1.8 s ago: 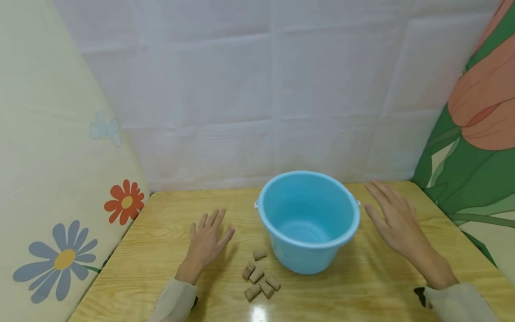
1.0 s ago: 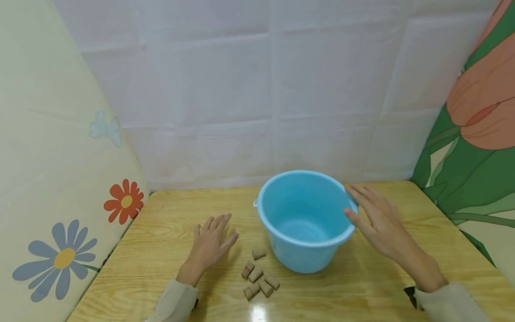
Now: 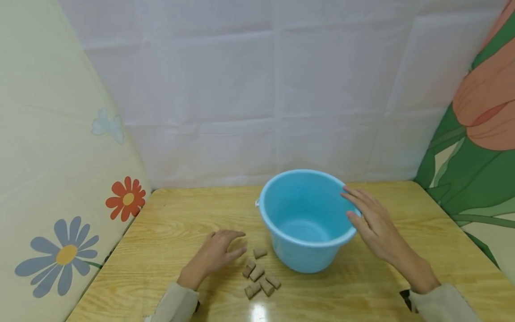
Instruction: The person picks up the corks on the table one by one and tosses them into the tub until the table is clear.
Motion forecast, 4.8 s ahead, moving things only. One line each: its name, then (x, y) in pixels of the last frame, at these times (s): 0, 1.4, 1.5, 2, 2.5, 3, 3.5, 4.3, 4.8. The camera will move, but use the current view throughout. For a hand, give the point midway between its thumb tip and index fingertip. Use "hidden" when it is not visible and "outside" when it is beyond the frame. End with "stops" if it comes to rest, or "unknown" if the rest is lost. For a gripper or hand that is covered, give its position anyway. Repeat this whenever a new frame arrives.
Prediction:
tan wine cork: (260, 253) (254, 249) (252, 247) (244, 227) (241, 208) (246, 199) (265, 200) (275, 203) hidden
left hand: (247, 244) (253, 250) (250, 247) (241, 230) (237, 212) (242, 202) (262, 204) (271, 205) (271, 205)

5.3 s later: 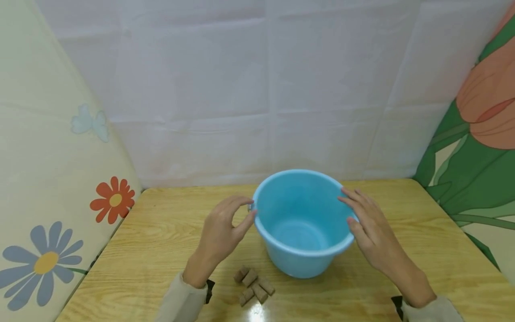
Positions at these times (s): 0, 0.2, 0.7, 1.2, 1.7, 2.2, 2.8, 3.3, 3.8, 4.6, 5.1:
wine cork with dark markings: (241, 275) (241, 275) (241, 275) (241, 275) (241, 275) (242, 273) (243, 273) (243, 270) (240, 250) (234, 229) (236, 217)
left hand: (257, 210) (250, 214) (243, 231) (241, 245) (237, 265) (239, 279) (240, 283) (240, 274) (235, 257) (229, 234) (229, 221)

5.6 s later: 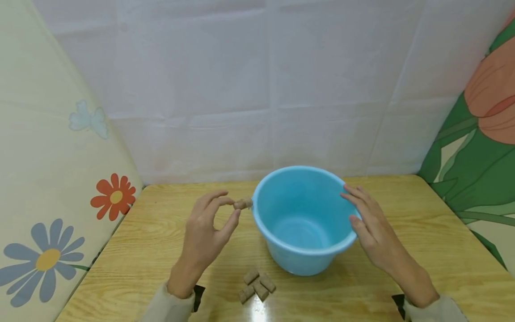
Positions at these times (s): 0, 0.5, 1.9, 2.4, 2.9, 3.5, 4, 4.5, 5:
wine cork with dark markings: (242, 204) (261, 205) (276, 231) stops
left hand: (238, 209) (255, 211) (258, 212) (248, 220) (245, 234) (244, 252) (245, 266) (246, 274) (248, 282)

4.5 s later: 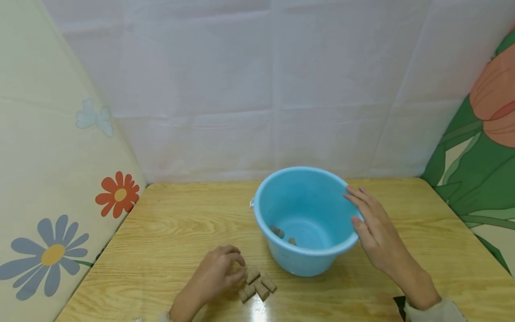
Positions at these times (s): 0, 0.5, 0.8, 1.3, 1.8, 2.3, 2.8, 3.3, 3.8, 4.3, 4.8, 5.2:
tan wine cork: (253, 276) (253, 276) (254, 278) (253, 276) (251, 262) (246, 247) (241, 233) (238, 217) (246, 209) (262, 208) (270, 209) (273, 212)
left hand: (247, 274) (249, 282) (250, 286) (248, 281) (245, 269) (241, 254) (236, 240) (232, 224) (240, 217) (258, 215) (264, 217) (264, 219)

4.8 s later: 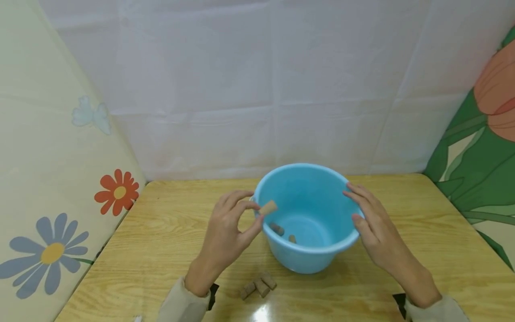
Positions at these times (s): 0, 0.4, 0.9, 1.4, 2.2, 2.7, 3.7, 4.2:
tan wine cork: (268, 208) (271, 211) (299, 226) stops
left hand: (263, 216) (263, 217) (263, 218) (258, 215) (252, 243) (250, 259) (248, 296) (244, 300)

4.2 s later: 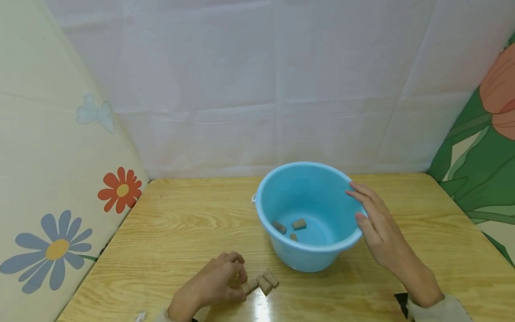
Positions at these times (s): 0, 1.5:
tan wine cork: (250, 287) (242, 233)
left hand: (246, 298) (237, 240)

